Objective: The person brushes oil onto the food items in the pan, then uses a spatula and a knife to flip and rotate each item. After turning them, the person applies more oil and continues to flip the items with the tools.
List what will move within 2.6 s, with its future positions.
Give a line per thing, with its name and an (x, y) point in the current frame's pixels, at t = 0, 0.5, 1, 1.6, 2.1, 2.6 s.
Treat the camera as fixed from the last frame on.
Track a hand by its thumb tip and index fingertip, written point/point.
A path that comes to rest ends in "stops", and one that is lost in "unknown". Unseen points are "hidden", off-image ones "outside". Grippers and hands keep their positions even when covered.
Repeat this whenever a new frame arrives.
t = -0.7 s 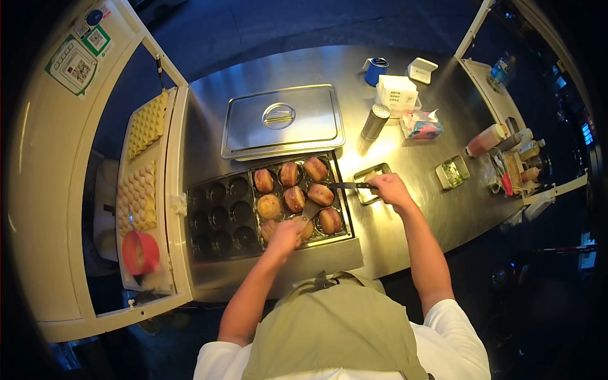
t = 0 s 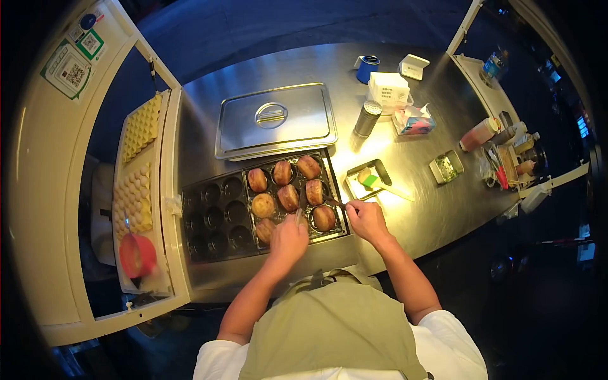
metal spatula with wooden handle: (300, 209) (282, 207) (243, 225) (247, 221) (278, 247) (280, 244)
dark-handled knife: (337, 203) (330, 191) (273, 196) (280, 203) (309, 224) (324, 225)
left hand: (302, 225)/(295, 223) (281, 232)/(277, 230) (237, 237)/(243, 241) (247, 227)/(244, 230) (270, 266)/(273, 270) (279, 260)/(278, 266)
right hand: (349, 206)/(348, 207) (344, 201)/(343, 198) (280, 188)/(287, 193) (285, 205)/(290, 207) (319, 224)/(323, 224) (335, 222)/(335, 223)

